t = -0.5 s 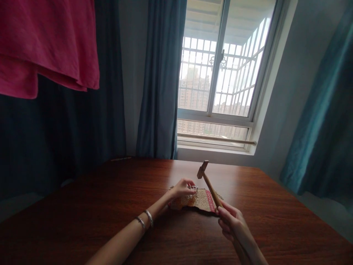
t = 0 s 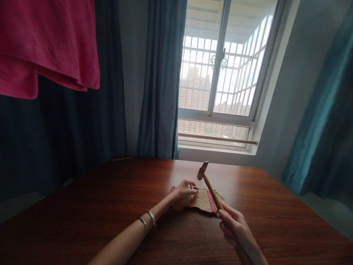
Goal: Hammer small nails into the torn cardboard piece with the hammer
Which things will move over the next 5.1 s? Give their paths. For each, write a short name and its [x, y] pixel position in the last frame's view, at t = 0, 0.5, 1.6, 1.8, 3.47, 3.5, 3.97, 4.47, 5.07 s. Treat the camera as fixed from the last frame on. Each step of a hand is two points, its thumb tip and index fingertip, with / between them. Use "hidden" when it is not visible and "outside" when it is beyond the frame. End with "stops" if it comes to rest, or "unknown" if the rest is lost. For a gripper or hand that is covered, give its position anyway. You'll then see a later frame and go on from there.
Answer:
wooden-handled hammer: [216, 199] [215, 202] [212, 203] [212, 203] [156, 223] [153, 224] [137, 225] [142, 230] [142, 230]
left hand: [197, 192]/[197, 189] [197, 192]/[197, 191] [198, 192]/[197, 192] [197, 192]/[197, 192] [157, 157]/[161, 155] [160, 158]/[164, 157] [183, 192]/[184, 181] unknown
right hand: [220, 210]/[215, 201] [220, 212]/[215, 209] [215, 207]/[213, 211] [215, 207]/[213, 211] [166, 252]/[159, 236] [161, 253]/[155, 235] [137, 258]/[138, 234] [191, 200]/[189, 204] [203, 192]/[204, 190]

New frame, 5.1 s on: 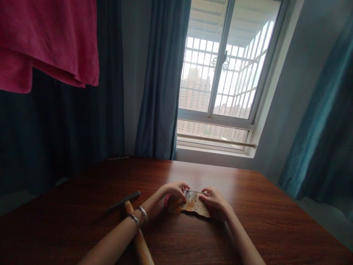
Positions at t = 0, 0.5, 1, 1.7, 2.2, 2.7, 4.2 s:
torn cardboard piece: [195, 204] [193, 204] [194, 204] [229, 202] [251, 201] [254, 205] [245, 199]
left hand: [185, 202]/[190, 193] [185, 202]/[187, 192] [185, 203]/[186, 199] [186, 180]/[187, 176] [184, 205]/[183, 186] [184, 205]/[183, 186] [182, 193]/[179, 182]

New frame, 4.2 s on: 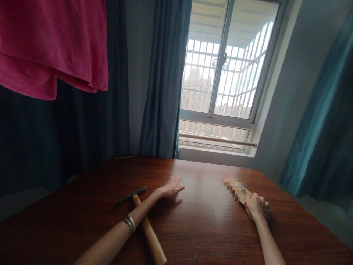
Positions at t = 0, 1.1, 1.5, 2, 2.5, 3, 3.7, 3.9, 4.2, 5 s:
torn cardboard piece: [243, 194] [168, 179] stops
left hand: [184, 188]/[182, 179] [165, 175]/[167, 175] unknown
right hand: [249, 194]/[250, 196] [175, 177]/[174, 174] [172, 176]/[170, 177] [174, 173]/[172, 174] [167, 193]/[169, 190] unknown

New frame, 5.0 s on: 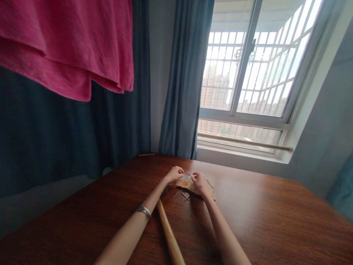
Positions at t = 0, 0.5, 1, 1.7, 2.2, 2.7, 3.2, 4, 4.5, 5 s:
small metal nail: [191, 176] [185, 222] stops
small metal nail: hidden hidden hidden hidden hidden [190, 176] [175, 195] [175, 217] stops
left hand: [184, 176]/[185, 175] [186, 176]/[187, 176] [186, 174]/[186, 175] [184, 177]/[185, 177] [187, 177]/[189, 177] [190, 176]/[189, 178] [177, 195]/[175, 193] [178, 183]/[177, 183] [179, 177]/[180, 178] [181, 176]/[182, 178]
right hand: [192, 176]/[191, 176] [192, 178]/[189, 179] [192, 175]/[192, 177] [191, 178]/[189, 179] [191, 179]/[188, 179] [192, 177]/[190, 178] [186, 198]/[187, 198] [201, 183]/[203, 176] [202, 186]/[205, 177] [202, 188]/[208, 185]

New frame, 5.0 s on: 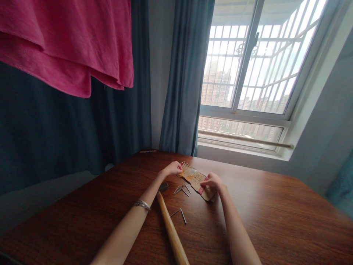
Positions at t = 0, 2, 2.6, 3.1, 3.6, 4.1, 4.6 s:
torn cardboard piece: [195, 180] [220, 202] stops
right hand: [202, 184]/[208, 181] [231, 200]/[228, 191] [230, 199]/[228, 190] [231, 198]/[231, 188] [227, 198]/[223, 194] [223, 206]/[221, 199] [226, 211]/[225, 200]

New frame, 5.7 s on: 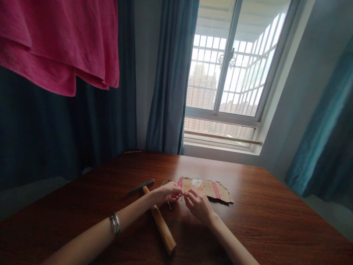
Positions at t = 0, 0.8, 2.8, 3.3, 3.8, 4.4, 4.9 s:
small metal nail: [183, 194] [178, 190] hidden [194, 181] [196, 180] [206, 176] [201, 178]
left hand: [184, 194]/[181, 197] [180, 189]/[176, 190] [184, 176]/[182, 176] [195, 180]/[193, 178] [197, 180]/[196, 179] [194, 197]/[196, 178] [196, 195]/[195, 180]
right hand: [187, 198]/[184, 199] [178, 205]/[180, 201] [190, 168]/[187, 165] [196, 181]/[193, 181] [201, 183]/[197, 183] [207, 177]/[206, 179] [203, 177]/[201, 179]

